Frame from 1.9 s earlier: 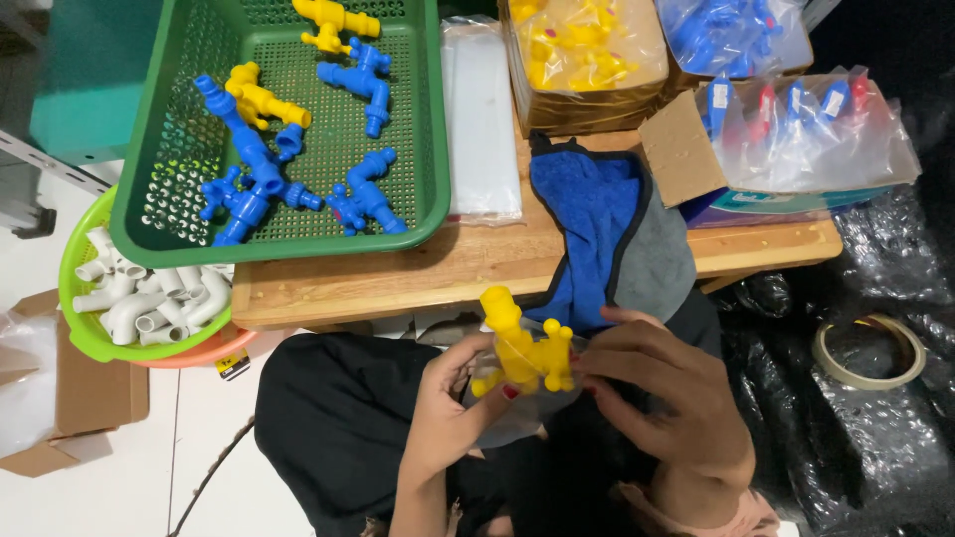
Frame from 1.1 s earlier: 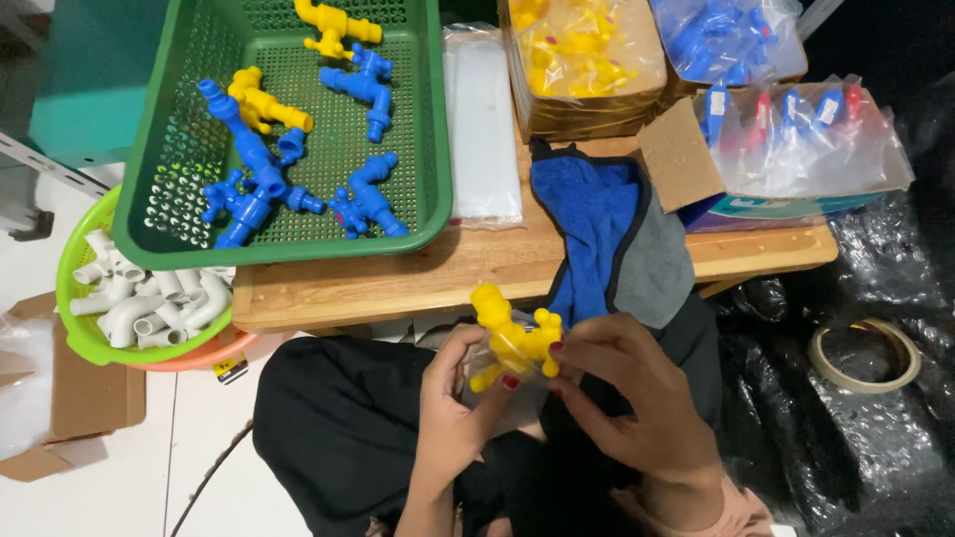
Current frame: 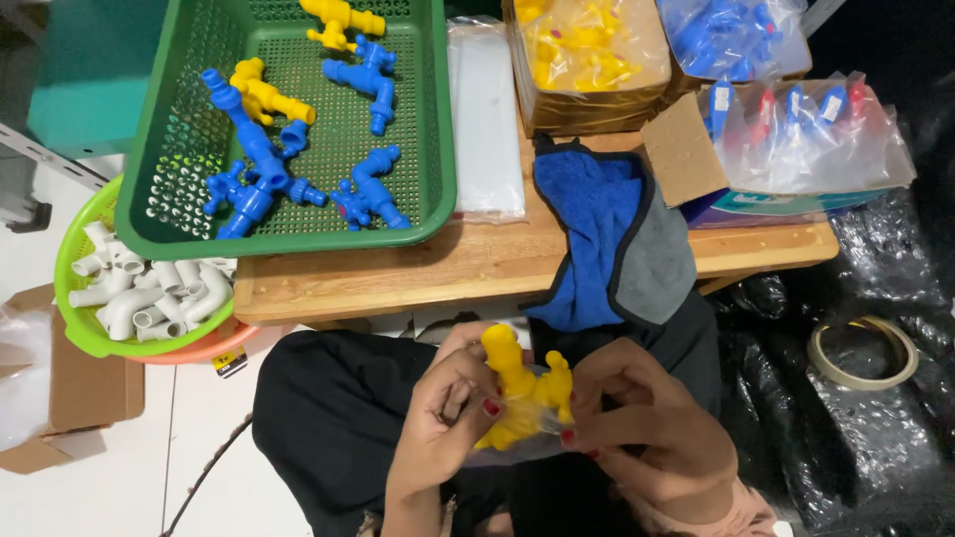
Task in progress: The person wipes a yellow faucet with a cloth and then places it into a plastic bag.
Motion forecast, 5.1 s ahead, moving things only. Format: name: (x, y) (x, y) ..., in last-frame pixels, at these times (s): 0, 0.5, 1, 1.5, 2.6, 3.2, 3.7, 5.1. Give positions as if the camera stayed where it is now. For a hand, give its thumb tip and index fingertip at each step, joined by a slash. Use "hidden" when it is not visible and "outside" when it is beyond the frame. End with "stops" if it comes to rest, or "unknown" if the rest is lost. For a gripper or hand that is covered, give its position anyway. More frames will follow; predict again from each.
yellow plastic faucet: (522, 391) (497, 438) (522, 454) (524, 412) (537, 278) (556, 281) (555, 276) (539, 309)
clear plastic bag: (519, 433) (512, 471) (541, 487) (541, 458) (533, 298) (538, 304) (539, 301) (533, 285)
left hand: (500, 391)/(491, 401) (444, 447)/(448, 430) (469, 461)/(469, 452) (467, 396)/(464, 374) (480, 267)/(481, 263) (516, 285)/(517, 283) (514, 280)/(518, 284) (521, 282)/(499, 258)
right hand: (594, 438)/(570, 442) (606, 454)/(572, 422) (627, 465)/(619, 470) (612, 402)/(604, 404) (616, 259)/(618, 260) (599, 276)/(593, 277) (610, 251)/(596, 262) (595, 291)/(583, 295)

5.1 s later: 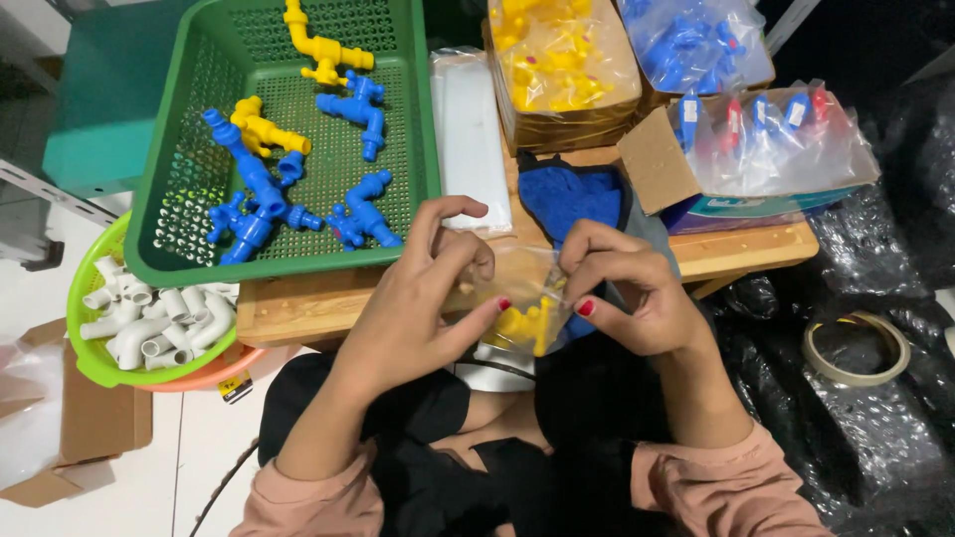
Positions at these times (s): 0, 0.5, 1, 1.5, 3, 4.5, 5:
yellow plastic faucet: (522, 321) (528, 322) (547, 342) (522, 281) (513, 285) (568, 85) (556, 35)
clear plastic bag: (515, 298) (531, 307) (560, 308) (569, 352) (512, 290) (570, 89) (560, 39)
left hand: (503, 296)/(482, 275) (538, 358)/(500, 229) (532, 302)/(549, 306) (535, 339)/(547, 321) (530, 348)/(529, 317) (540, 167)/(516, 132) (560, 73)/(525, 39)
right hand: (574, 301)/(564, 305) (597, 314)/(582, 317) (609, 218)/(621, 168) (549, 322)/(549, 297) (520, 275)/(534, 275) (609, 101)/(587, 32) unknown

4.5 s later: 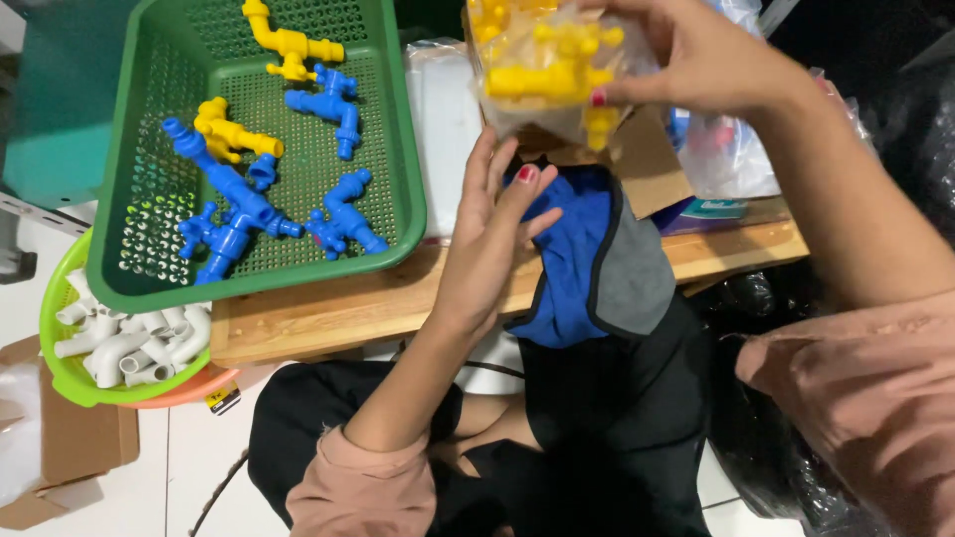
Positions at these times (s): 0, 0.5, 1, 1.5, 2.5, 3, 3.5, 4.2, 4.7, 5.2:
yellow plastic faucet: (552, 78) (541, 21) outside outside outside outside outside outside stops
clear plastic bag: (555, 82) (545, 24) outside outside outside outside outside outside stops
long blue plastic faucet: (219, 176) (219, 176) (219, 176) (219, 176) (219, 176) (219, 176) (219, 176) (177, 167) (118, 138) (218, 189)
blue plastic faucet: (345, 216) (345, 216) (345, 216) (345, 216) (345, 216) (345, 216) (345, 216) (298, 186) (325, 239) (309, 237)
left hand: (523, 170)/(498, 130) (544, 64)/(506, 27) (549, 49)/(535, 5) (508, 65)/(489, 28) (528, 36)/outside (535, 32)/outside (392, 62)/outside (243, 202)/(228, 175) (131, 125)/(114, 118) (245, 162)/(236, 179)

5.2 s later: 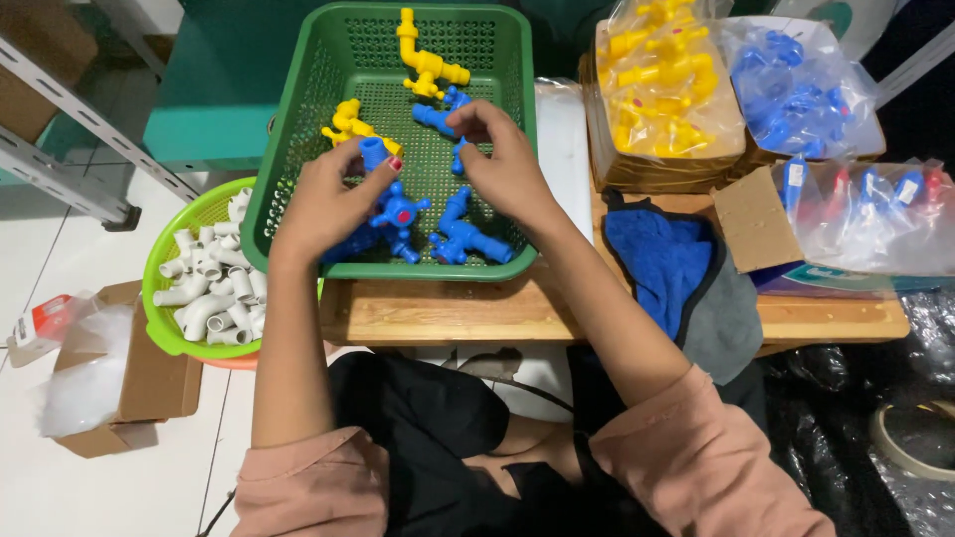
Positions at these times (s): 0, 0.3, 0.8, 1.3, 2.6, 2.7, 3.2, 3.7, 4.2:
yellow plastic faucet: (355, 127) (355, 127) (355, 127) (354, 134) (377, 151) (382, 151) (386, 160) (399, 178) (399, 178)
yellow plastic faucet: (428, 64) (428, 64) (428, 64) (428, 64) (428, 64) (428, 64) (428, 64) (428, 70) (421, 89)
long blue plastic faucet: (385, 186) (395, 217) (402, 237) stops
blue plastic faucet: (443, 119) (443, 119) (443, 119) (435, 118) (457, 202) stops
left hand: (396, 165)/(382, 178) (425, 210)/(410, 204) (340, 121)/(386, 146) (339, 119)/(381, 154) (343, 120)/(363, 140) (350, 106)/(362, 127) (395, 97)/(363, 127) (421, 102)/(420, 81) (418, 102)/(390, 104)
right hand: (470, 150)/(448, 130) (477, 141)/(457, 122) (457, 210)/(432, 152) (461, 205)/(433, 132) (463, 133)/(434, 106) (456, 143)/(430, 117) (446, 141)/(435, 121) (465, 117)/(439, 100) (465, 108)/(445, 93)

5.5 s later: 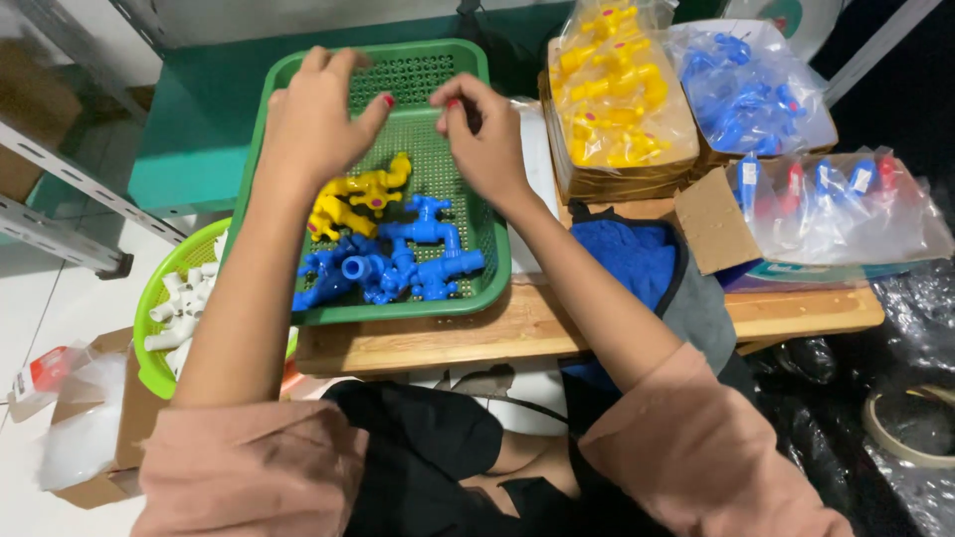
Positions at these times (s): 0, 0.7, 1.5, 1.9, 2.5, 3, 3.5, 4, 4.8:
pack of clear plastic bags: (534, 179) (523, 182) (539, 267) (540, 268) (561, 307) (678, 248) (710, 299) (699, 347) (618, 356)
left hand: (390, 105)/(368, 69) (445, 318)/(449, 277) (549, 378)/(554, 352) (522, 383)/(554, 326) (530, 413)/(599, 398) (609, 428)/(583, 321) (574, 330)/(617, 295) (572, 359)/(618, 317) (564, 403)/(566, 371)
right hand: (454, 112)/(432, 115) (531, 285)/(516, 250) (548, 358)/(544, 350) (550, 371)/(555, 355) (572, 303)/(597, 241) (679, 284)/(692, 237) (720, 362)/outside (775, 374)/(745, 383) (674, 270)/(672, 282)

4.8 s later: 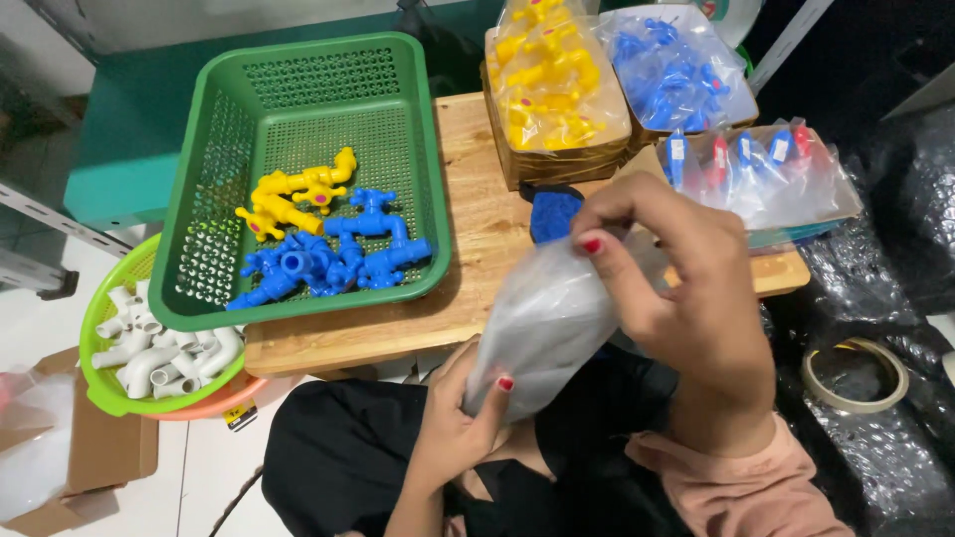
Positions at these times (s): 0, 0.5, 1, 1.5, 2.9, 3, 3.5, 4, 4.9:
pack of clear plastic bags: (549, 321) (519, 397) (544, 483) (513, 410) (514, 397) stops
clear plastic bag: hidden (523, 254) (489, 268) (475, 271) stops
left hand: (508, 374)/(513, 345) (497, 416)/(502, 393) (500, 506)/(511, 483) (486, 436)/(491, 413) (493, 428)/(496, 400) (493, 430)/(497, 402) (491, 433)/(494, 409) stops
right hand: (581, 228)/(582, 240) (506, 195)/(508, 201) (488, 171)/(492, 170) (498, 293)/(494, 293) (513, 319)/(526, 319) (514, 323)/(527, 317) (509, 284)/(523, 288) (520, 304)/(514, 297) (511, 285)/(536, 279)

